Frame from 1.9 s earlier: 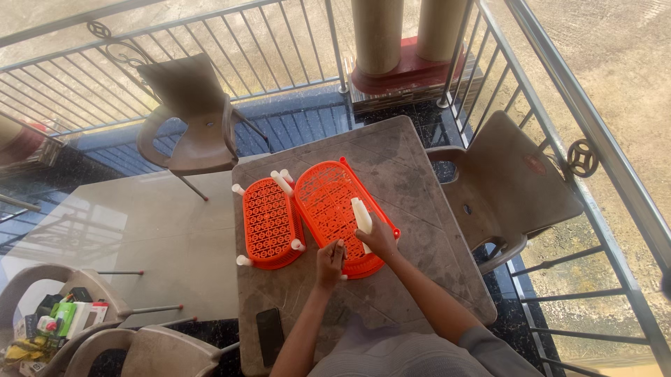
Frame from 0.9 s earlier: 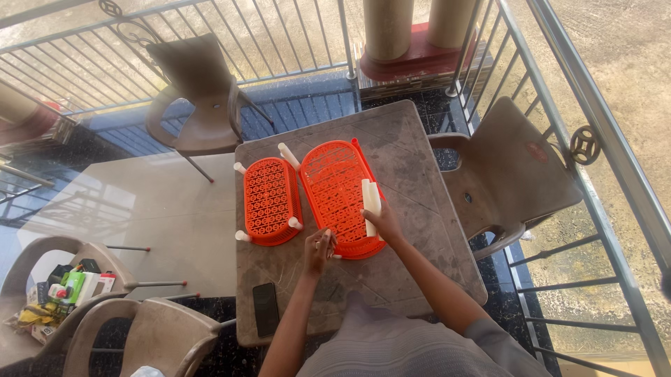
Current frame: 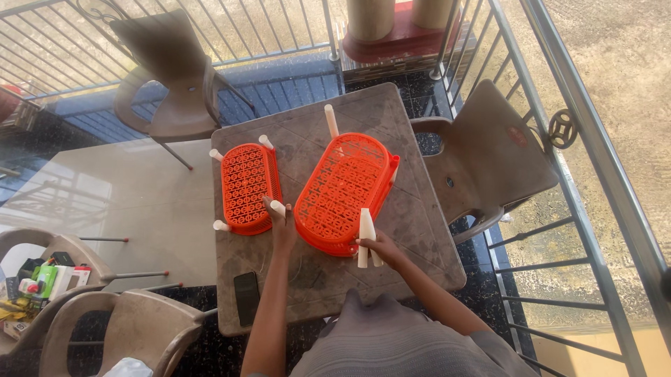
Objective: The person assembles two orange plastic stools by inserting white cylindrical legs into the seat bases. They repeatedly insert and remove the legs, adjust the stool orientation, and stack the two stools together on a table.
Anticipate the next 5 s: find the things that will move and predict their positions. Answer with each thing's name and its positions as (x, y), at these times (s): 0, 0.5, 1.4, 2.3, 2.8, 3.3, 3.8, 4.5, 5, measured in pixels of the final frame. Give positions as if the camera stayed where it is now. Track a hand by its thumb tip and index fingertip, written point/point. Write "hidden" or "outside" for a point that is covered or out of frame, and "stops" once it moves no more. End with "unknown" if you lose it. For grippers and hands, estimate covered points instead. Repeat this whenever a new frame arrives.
large orange plastic stool: (344, 193) (344, 203) (272, 202) (296, 192) (309, 178) (302, 172) (291, 174) (300, 172) (303, 171)
white cylindrical leg: (279, 209) (233, 151) stops
white cylindrical leg: (364, 238) (351, 246) (383, 225) (288, 210) (290, 185) (288, 181) (289, 180) (261, 213) (267, 201)
white cylindrical leg: (372, 238) (361, 245) (393, 229) (354, 202) (353, 189) (358, 189) stops
left hand: (286, 205)/(263, 196) (333, 252)/(300, 224) outside/(293, 307) (298, 219)/(296, 207) (302, 209)/(305, 192) (298, 206)/(299, 187) (295, 204)/(299, 187) (249, 203)/(254, 203) (262, 192)/(264, 189)
right hand: (358, 242)/(358, 236) (348, 256)/(343, 245) (380, 227)/(378, 222) (342, 208)/(338, 194) (350, 194)/(336, 177) (361, 182)/(336, 169) (355, 191)/(343, 167) stops

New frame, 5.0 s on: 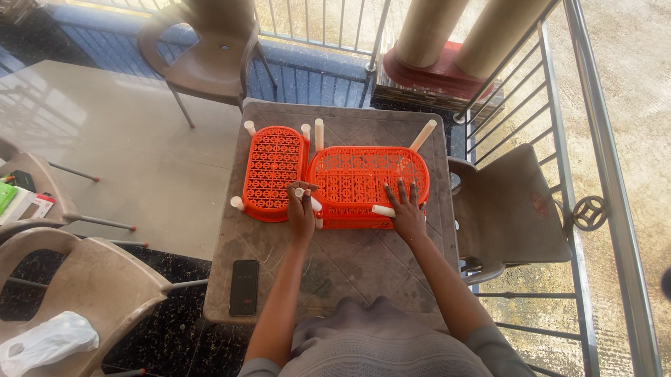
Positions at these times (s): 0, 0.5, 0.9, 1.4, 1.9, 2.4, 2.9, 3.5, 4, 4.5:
white cylindrical leg: (308, 199) (316, 199) (315, 202) (318, 203) (317, 202) (317, 206) (317, 204) (317, 204) (320, 207) (320, 211)
left hand: (306, 189)/(308, 186) (326, 194)/(322, 195) (326, 205)/(318, 201) (324, 209)/(315, 205) (327, 204)/(313, 200) (322, 204)/(315, 197) (326, 202)/(318, 199) (329, 194)/(325, 200) (323, 190)/(321, 210) (307, 201)/(320, 206)

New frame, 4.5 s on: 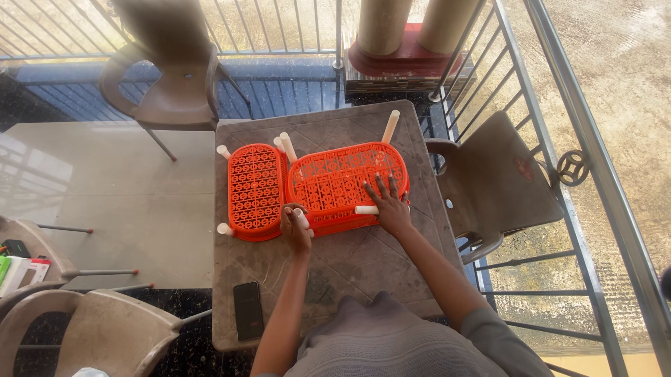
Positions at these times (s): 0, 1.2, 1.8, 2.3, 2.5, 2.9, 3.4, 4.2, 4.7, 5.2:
left hand: (286, 210)/(302, 212) outside (336, 361)/(347, 344) (278, 198)/(269, 184) (298, 205)/(295, 198) (298, 202)/(302, 220) (296, 194)/(302, 211) (301, 189)/(295, 213) (290, 205)/(302, 224) (298, 198)/(297, 220)

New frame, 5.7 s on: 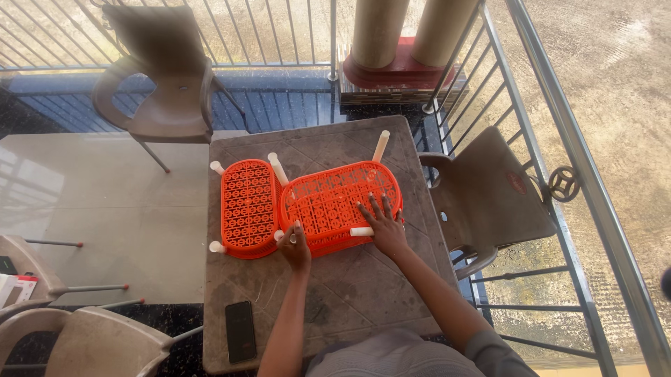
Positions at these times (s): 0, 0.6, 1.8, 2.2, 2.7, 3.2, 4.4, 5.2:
white cylindrical leg: (294, 240) (295, 239) (288, 237) (296, 235) (292, 239) (292, 239) (296, 245) (312, 237)
white cylindrical leg: (371, 231) (370, 233) (370, 232) (349, 240) (345, 243) (346, 245) (344, 243) (330, 269)
left hand: (296, 223)/(299, 244) (298, 225)/(300, 241) (294, 221)/(292, 239) (310, 221)/(303, 236) (300, 220)/(300, 238) (305, 227)/(300, 238) (300, 221)/(300, 221) (320, 247)/(313, 238)
right hand: (372, 231)/(359, 205) (370, 235)/(359, 208) (370, 232)/(357, 206) (345, 240)/(324, 223) (342, 246)/(322, 225) (341, 245)/(321, 226) (335, 254)/(322, 226) (324, 253)/(318, 231)

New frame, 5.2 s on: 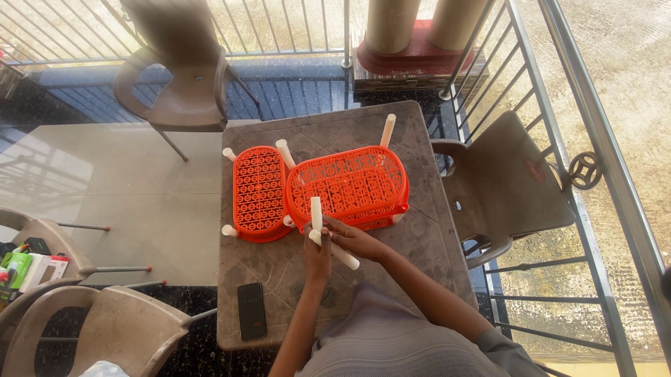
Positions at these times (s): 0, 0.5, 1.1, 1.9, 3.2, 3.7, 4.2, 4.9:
white cylindrical leg: (316, 217) (291, 227) (292, 222) (296, 220) (302, 217) (299, 220) stops
white cylindrical leg: (335, 250) (359, 229) (371, 235) (370, 217) (403, 213) (402, 215) stops
left hand: (325, 228)/(319, 221) (289, 225)/(296, 221) (301, 223)/(295, 216) (309, 217)/(298, 209) (298, 197)/(300, 220) (295, 200)/(299, 221) (279, 205)/(292, 213) (303, 208)/(300, 227)
right hand: (329, 235)/(324, 214) (342, 214)/(342, 207) (352, 208)/(345, 204) (347, 209)/(347, 202) (364, 219)/(354, 182) (364, 218)/(355, 183) stops

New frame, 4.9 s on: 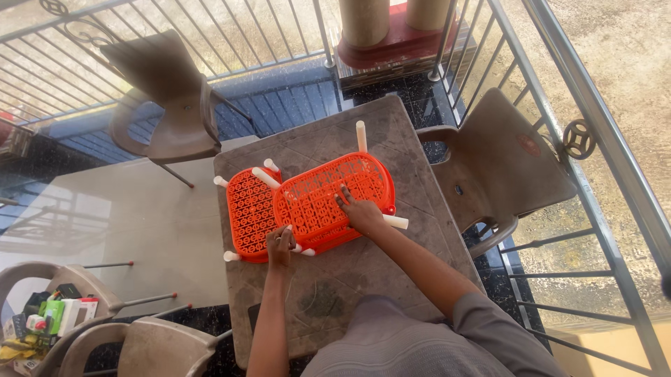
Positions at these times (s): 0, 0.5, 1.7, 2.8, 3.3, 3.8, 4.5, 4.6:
large orange plastic stool: (333, 200) (335, 204) (335, 204) (336, 203) (332, 207) (332, 207) (328, 212) (328, 212)
white cylindrical leg: (362, 137) (362, 137) (362, 137) (362, 137) (363, 147) (362, 145) (335, 164) (321, 185)
white cylindrical leg: (286, 242) (282, 245) (286, 247) (320, 241) (327, 241) (326, 241) (298, 227) (276, 236)
white cylindrical leg: (387, 220) (389, 224) (386, 227) hidden (405, 166) (414, 146) (367, 195) (366, 202)
left hand: (288, 225)/(288, 244) (290, 234)/(290, 242) (289, 249)/(286, 240) (331, 238)/(327, 213) (331, 241)/(340, 215) (329, 241)/(339, 215) (309, 224)/(305, 213) (288, 229)/(287, 223)
right hand: (350, 230)/(338, 197) (349, 233)/(337, 198) (353, 221)/(339, 198) (364, 175)/(363, 170) (357, 151)/(367, 145) (362, 152)/(367, 143) (354, 141)/(342, 149) (332, 170)/(337, 158)

